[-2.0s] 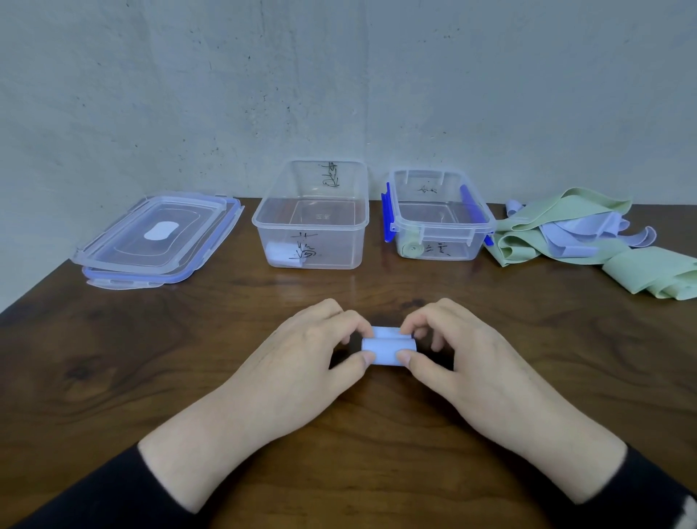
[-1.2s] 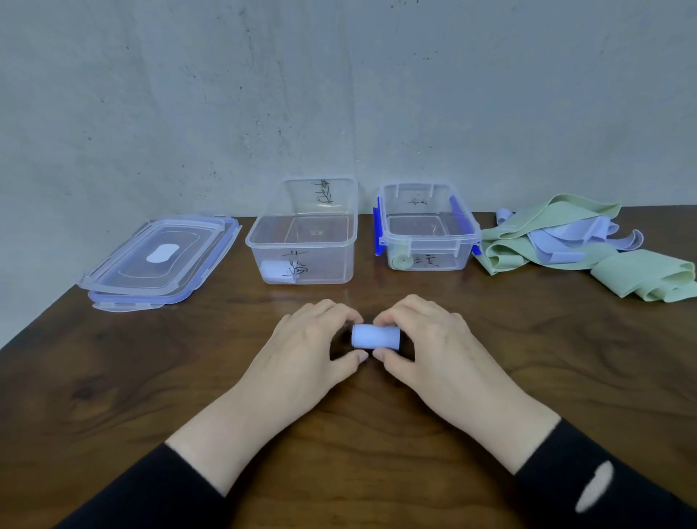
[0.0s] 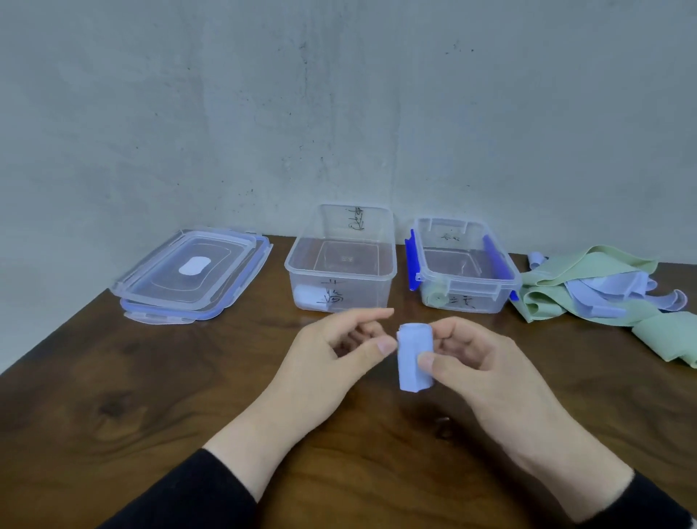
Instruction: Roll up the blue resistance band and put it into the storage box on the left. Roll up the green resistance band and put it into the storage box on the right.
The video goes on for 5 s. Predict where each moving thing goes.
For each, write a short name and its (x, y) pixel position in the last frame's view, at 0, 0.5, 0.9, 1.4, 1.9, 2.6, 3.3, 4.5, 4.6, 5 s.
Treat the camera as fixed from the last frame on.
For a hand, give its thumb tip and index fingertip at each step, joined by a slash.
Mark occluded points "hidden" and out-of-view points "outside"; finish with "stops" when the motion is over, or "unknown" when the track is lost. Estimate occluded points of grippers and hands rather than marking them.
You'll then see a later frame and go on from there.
blue resistance band: (414, 357) (348, 256) (353, 296) stops
green resistance band: (671, 336) (671, 336) (671, 336) (671, 336) (671, 336) (671, 336) (696, 329) (479, 314) (480, 325) (458, 443)
left hand: (389, 334)/(397, 313) (297, 271)/(302, 259) (306, 272)/(305, 272) (307, 272)/(304, 270) (307, 271)/(305, 263) (353, 292)/(330, 329) (533, 368)/(525, 391) (470, 240)/(462, 251) (478, 205)/(464, 222) (417, 282)/(389, 250)
right hand: (416, 359)/(412, 348) (350, 255)/(351, 247) (347, 298)/(350, 284) (344, 299)/(344, 293) (330, 273)/(347, 281) (461, 339)/(474, 376) (666, 359)/(675, 316) (465, 381)/(459, 357) (460, 376)/(453, 356) (452, 380)/(451, 362)

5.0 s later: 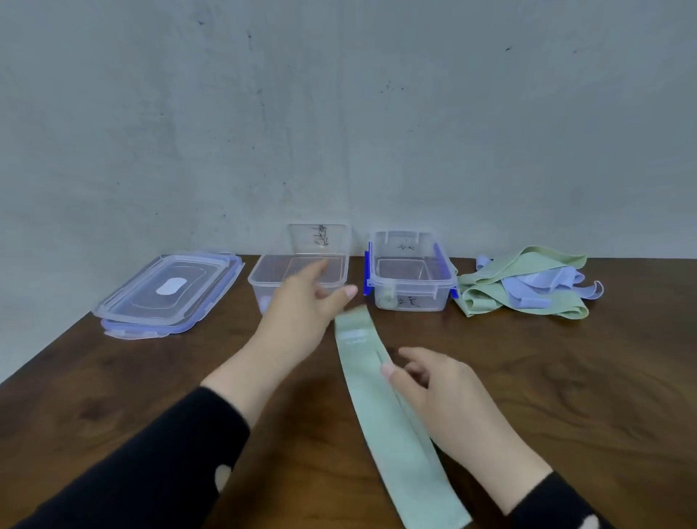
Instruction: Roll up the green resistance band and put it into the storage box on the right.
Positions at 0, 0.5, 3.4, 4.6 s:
green resistance band: (390, 420) (384, 409) (351, 392) (353, 392)
left hand: (353, 286)/(333, 261) (360, 366)/(364, 336) (374, 456)/(365, 463) (379, 466)/(370, 446)
right hand: (382, 366)/(387, 354) (378, 375)/(378, 349) (385, 474)/(384, 481) (380, 468)/(377, 466)

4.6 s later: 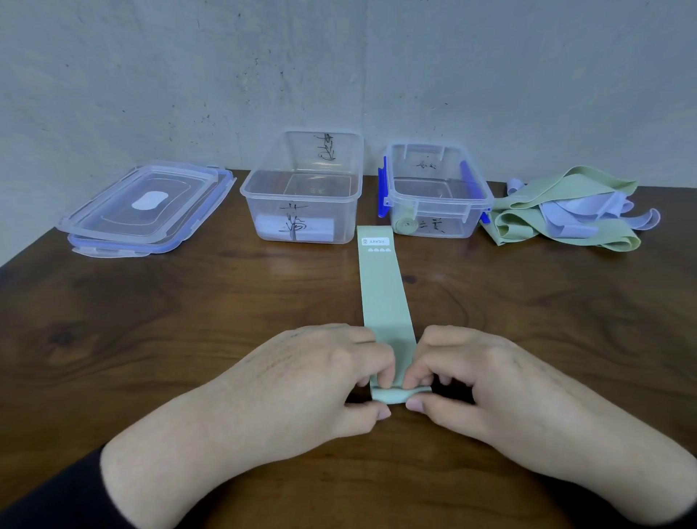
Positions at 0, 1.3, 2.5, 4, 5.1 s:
left hand: (406, 406)/(394, 383) (400, 390)/(391, 364) (391, 373)/(387, 354) (390, 357)/(381, 345) (384, 350)/(380, 335)
right hand: (405, 407)/(401, 404) (401, 392)/(399, 391) (397, 382)/(396, 370) (393, 362)/(398, 344) (397, 357)/(401, 337)

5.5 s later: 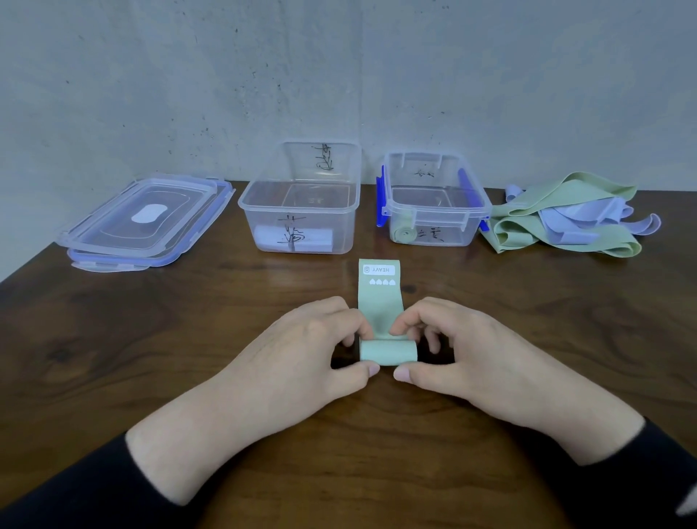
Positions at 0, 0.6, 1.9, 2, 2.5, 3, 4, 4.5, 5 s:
left hand: (383, 367)/(378, 347) (384, 364)/(381, 344) (381, 359)/(382, 335) (382, 360)/(383, 331) (385, 356)/(383, 323) (381, 355)/(380, 323) (381, 353)/(381, 321) (379, 348)/(379, 325) (384, 339)/(382, 315)
right hand: (395, 375)/(394, 344) (395, 369)/(395, 346) (393, 366)/(391, 334) (396, 363)/(394, 338) (397, 357)/(397, 337) (397, 356)/(397, 335) (396, 356)/(396, 330) (396, 351)/(398, 330) (395, 330)/(399, 318)

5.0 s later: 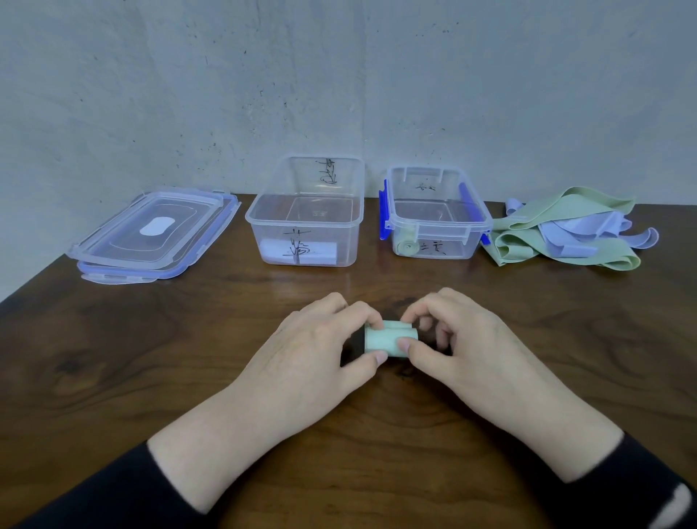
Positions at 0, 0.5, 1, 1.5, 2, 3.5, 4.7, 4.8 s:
green resistance band: (390, 339) (388, 329) (396, 306) (401, 306) (443, 270) (407, 222) (405, 214) (405, 214)
left hand: (389, 352)/(387, 328) (390, 345)/(389, 316) (388, 320)/(392, 271) (392, 312)/(408, 272) (431, 263)/(427, 239) (409, 250)/(393, 194) (429, 253)/(428, 282) (425, 250)/(428, 277)
right hand: (399, 343)/(403, 331) (403, 316)/(390, 315) (396, 319)/(389, 288) (403, 311)/(396, 293) (448, 265)/(436, 263) (394, 209)/(410, 215) (522, 235)/(517, 222) (520, 227)/(515, 216)

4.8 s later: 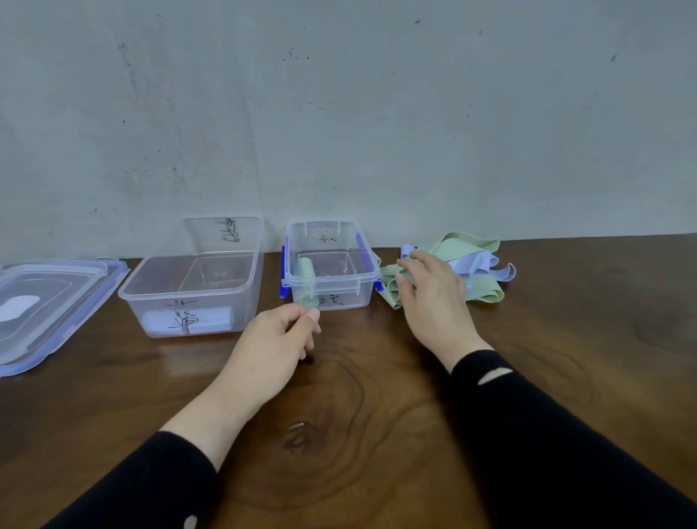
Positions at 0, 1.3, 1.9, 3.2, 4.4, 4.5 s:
green resistance band: (454, 247) (403, 356) (310, 419) (289, 425) (271, 424) (272, 428)
left hand: (313, 309)/(318, 335) (305, 392)/(324, 392) (174, 395)/(220, 400) (253, 375)/(264, 351) outside outside
right hand: (403, 275)/(400, 264) (317, 410)/(301, 386) (316, 403)/(321, 405) (271, 384)/(281, 342) outside outside

